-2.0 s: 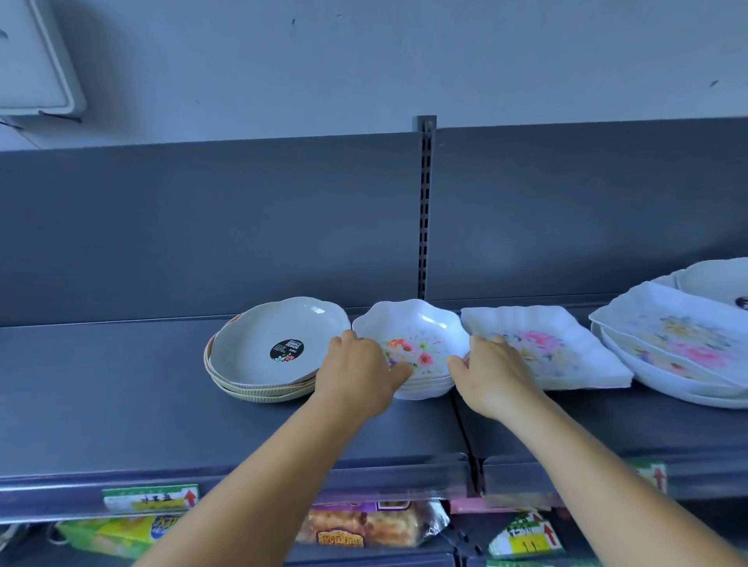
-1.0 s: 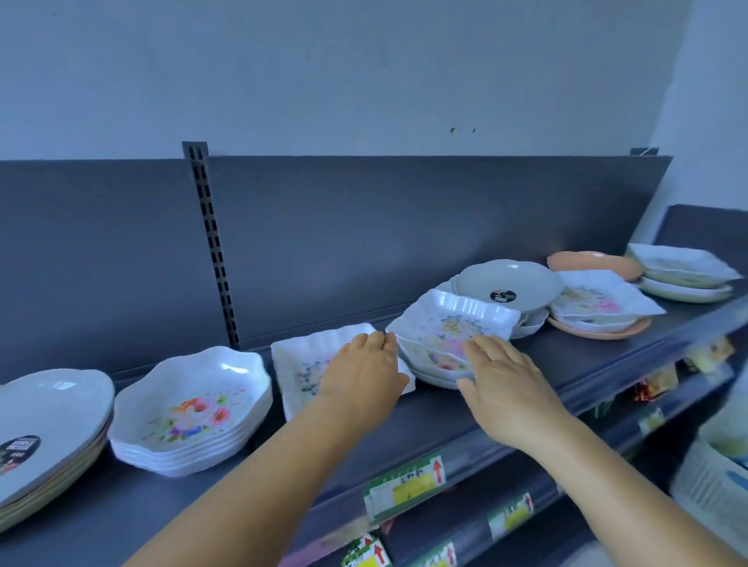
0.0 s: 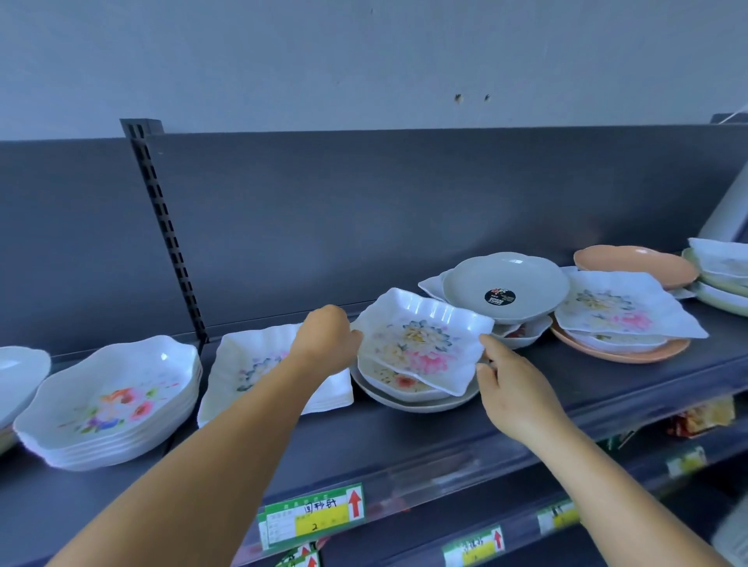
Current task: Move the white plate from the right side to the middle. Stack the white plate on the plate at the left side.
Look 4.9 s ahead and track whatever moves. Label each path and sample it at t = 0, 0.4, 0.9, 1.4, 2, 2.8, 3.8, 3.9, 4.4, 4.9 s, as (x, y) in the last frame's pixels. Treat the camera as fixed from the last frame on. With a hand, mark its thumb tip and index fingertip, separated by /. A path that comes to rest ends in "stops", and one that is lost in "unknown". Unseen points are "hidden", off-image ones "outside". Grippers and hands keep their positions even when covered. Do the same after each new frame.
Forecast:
square white floral plate: (421, 341) (374, 334) (286, 357) (279, 365) (279, 376) stops
scalloped white floral dish: (403, 380) (403, 380) (412, 359) (417, 330) (248, 343) (124, 386) (116, 399) stops
round gray-white plate with sticker: (416, 403) (416, 403) (416, 403) (416, 403) (416, 403) (416, 403) (416, 403) (416, 403) (423, 362) (445, 335)
left hand: (345, 334)/(335, 336) (280, 334)/(283, 341) (186, 380)/(189, 395) (187, 391)/(195, 404) (151, 356)/(136, 404) (31, 417)/outside (370, 405)/(365, 370) (404, 399)/(394, 359) (411, 409)/(425, 405) (449, 384)/(404, 365)
right hand: (483, 360)/(483, 331) (448, 364)/(466, 363) (474, 364)/(478, 372) (485, 343)/(480, 349) (323, 344)/(318, 344) (204, 370)/(192, 375) (412, 387)/(422, 342) (443, 381)/(451, 336) (481, 374)/(488, 384) (514, 356)/(499, 338)

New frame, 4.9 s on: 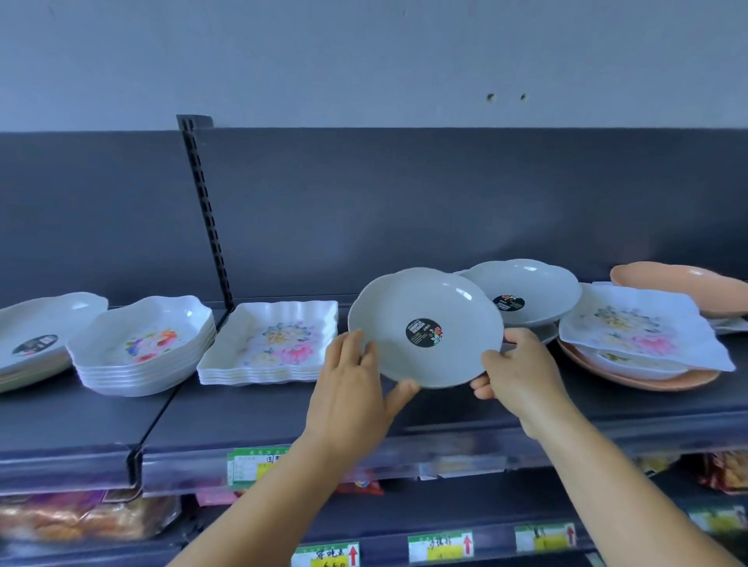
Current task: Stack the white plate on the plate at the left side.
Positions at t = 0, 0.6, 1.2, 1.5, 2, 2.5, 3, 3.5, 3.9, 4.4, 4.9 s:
round gray-white plate with sticker: (425, 327) (436, 315) (446, 311) (425, 288) (294, 293) (117, 310) outside (2, 331) outside outside outside
round gray-white plate with sticker: (522, 292) (520, 296) (521, 293) (507, 284) (393, 299) (225, 360) (106, 356) (111, 379) (86, 380) hidden hidden
left hand: (414, 372)/(383, 350) (385, 338)/(393, 321) (392, 330)/(407, 312) (361, 316)/(385, 285) (213, 322)/(238, 289) outside/(23, 340) outside outside outside outside (110, 370)/(128, 322)
right hand: (493, 358)/(484, 339) (544, 306)/(567, 302) (558, 316)/(567, 305) (543, 306)/(541, 291) (398, 308)/(389, 283) (202, 318)/(178, 306) (53, 308)/(57, 311) (86, 323)/(80, 303) (64, 322)/(58, 306) (10, 330)/(47, 321) (138, 371)/(179, 338)

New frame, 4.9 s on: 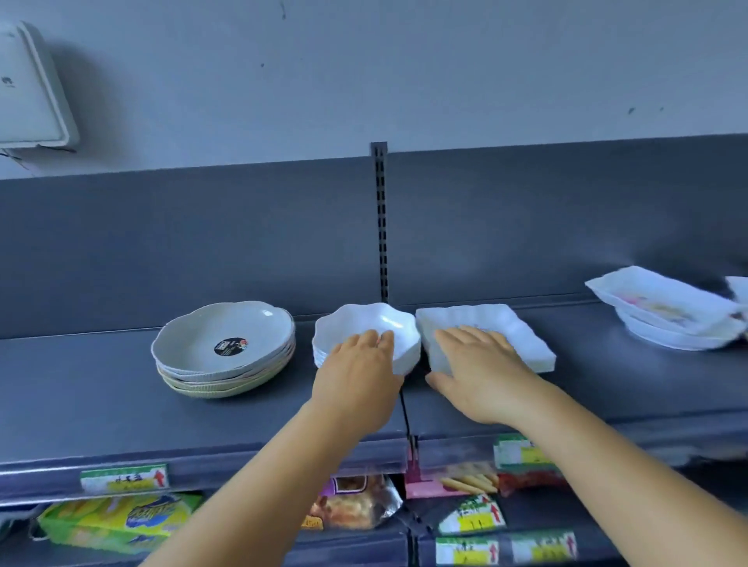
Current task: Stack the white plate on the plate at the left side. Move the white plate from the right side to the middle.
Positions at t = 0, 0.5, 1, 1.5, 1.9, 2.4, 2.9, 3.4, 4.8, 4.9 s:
square white floral plate: (664, 300) (664, 300) (664, 300) (659, 299) (647, 302) (620, 305) (536, 306) (483, 331) (488, 336) (488, 336)
scalloped white floral dish: (676, 334) (676, 334) (676, 334) (676, 334) (657, 343) (625, 349) (602, 316) (585, 297) (368, 327) (367, 325)
left hand: (400, 363)/(392, 323) (580, 363)/(564, 318) (680, 344)/(645, 322) (672, 307)/(624, 304) (613, 318)/(624, 320) (590, 314)/(593, 321) (495, 324)/(509, 331) (431, 335)/(453, 347) (336, 334)/(324, 355) (338, 336)/(326, 360)
right hand: (425, 364)/(433, 336) (619, 371)/(622, 328) (725, 354)/(720, 318) (721, 344)/(721, 335) (710, 328)/(721, 345) (697, 340)/(679, 345) (673, 327)/(653, 330) (655, 318)/(633, 321) (409, 332)/(424, 336) (405, 333)/(420, 341)

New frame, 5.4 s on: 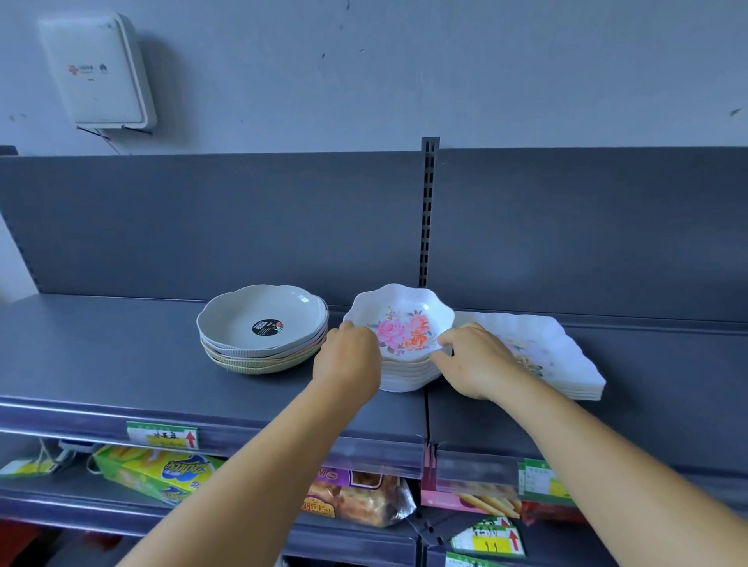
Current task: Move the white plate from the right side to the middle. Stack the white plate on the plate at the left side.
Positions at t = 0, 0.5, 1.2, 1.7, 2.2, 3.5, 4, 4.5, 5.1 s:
square white floral plate: outside outside outside outside outside outside outside (554, 311) (499, 332)
scalloped white floral dish: outside outside outside outside outside outside outside (619, 330) (606, 291)
left hand: (364, 352)/(360, 350) (384, 354)/(388, 348) (680, 381)/(651, 354) outside outside outside (654, 326)/(663, 338) (468, 321)/(480, 330) (420, 326)/(427, 340)
right hand: (438, 347)/(442, 351) (446, 365)/(450, 355) (708, 399)/(722, 349) outside outside outside outside (683, 341)/(657, 350) (686, 322)/(658, 323)

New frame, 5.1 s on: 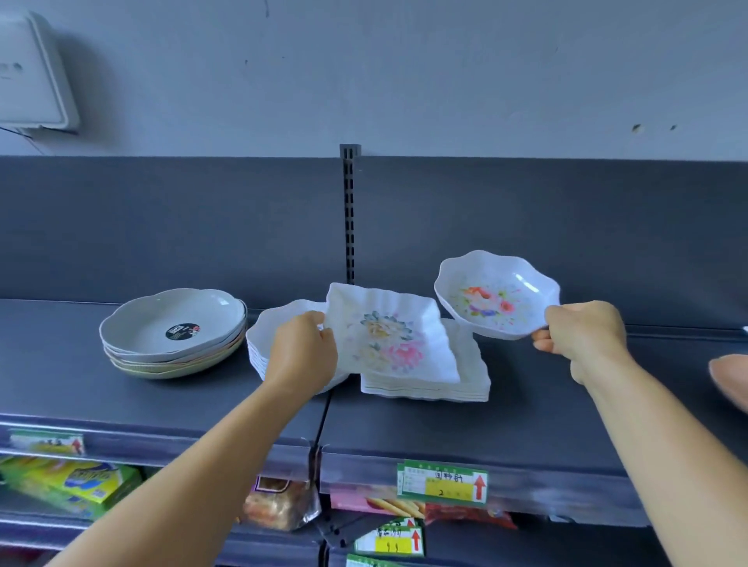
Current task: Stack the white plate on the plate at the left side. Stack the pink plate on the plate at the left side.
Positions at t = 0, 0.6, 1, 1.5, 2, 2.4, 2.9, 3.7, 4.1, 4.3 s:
square white floral plate: (389, 336) (432, 354) stops
scalloped white floral dish: (497, 296) (474, 313) (445, 316) (332, 321) (312, 328) (315, 325) (307, 333) stops
left hand: (312, 330)/(320, 344) (410, 347)/(392, 362) (395, 343)/(373, 357) (310, 351)/(284, 339) (289, 344)/(259, 339) (292, 355)/(262, 351) (275, 353)/(265, 371) (439, 375)/(434, 337) (631, 404)/(607, 352) (715, 412)/(679, 360)
right hand: (560, 326)/(542, 327) (542, 333)/(523, 335) (510, 333)/(490, 336) (389, 326)/(378, 334) (363, 324)/(363, 334) (350, 328)/(358, 329) (335, 354)/(342, 366) (450, 391)/(467, 345) (651, 425)/(664, 369) (745, 435)/outside

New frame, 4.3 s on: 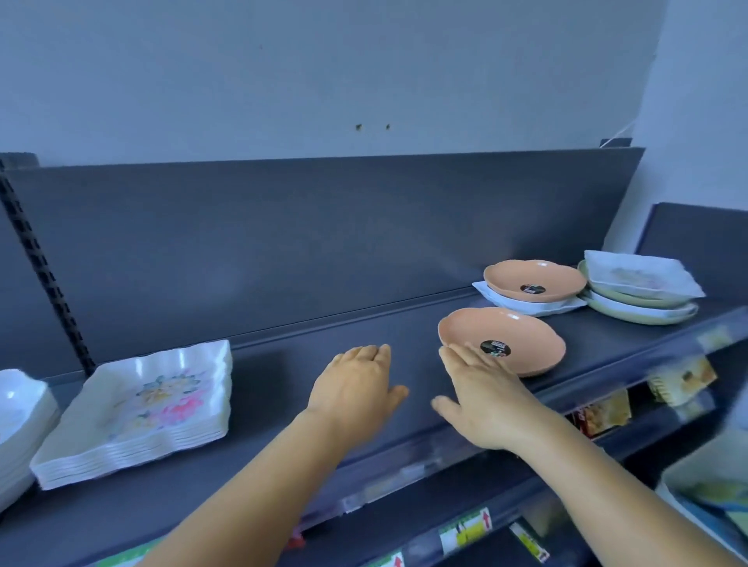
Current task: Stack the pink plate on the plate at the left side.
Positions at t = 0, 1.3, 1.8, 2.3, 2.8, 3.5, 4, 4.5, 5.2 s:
round pink plate with sticker: (503, 340) (482, 320) (479, 322) (461, 333) (364, 398) outside outside outside outside
round pink plate with sticker: (534, 281) (533, 283) (532, 287) (499, 284) (372, 330) (132, 417) outside outside outside
left hand: (408, 377)/(389, 336) (420, 310)/(424, 314) (420, 306)/(425, 312) (394, 313)/(405, 322) (274, 351)/(287, 355) outside outside outside outside
right hand: (430, 388)/(439, 336) (548, 297)/(552, 302) (560, 296)/(550, 299) (557, 304)/(544, 302) (452, 327)/(434, 324) (162, 406)/(142, 405) outside outside outside

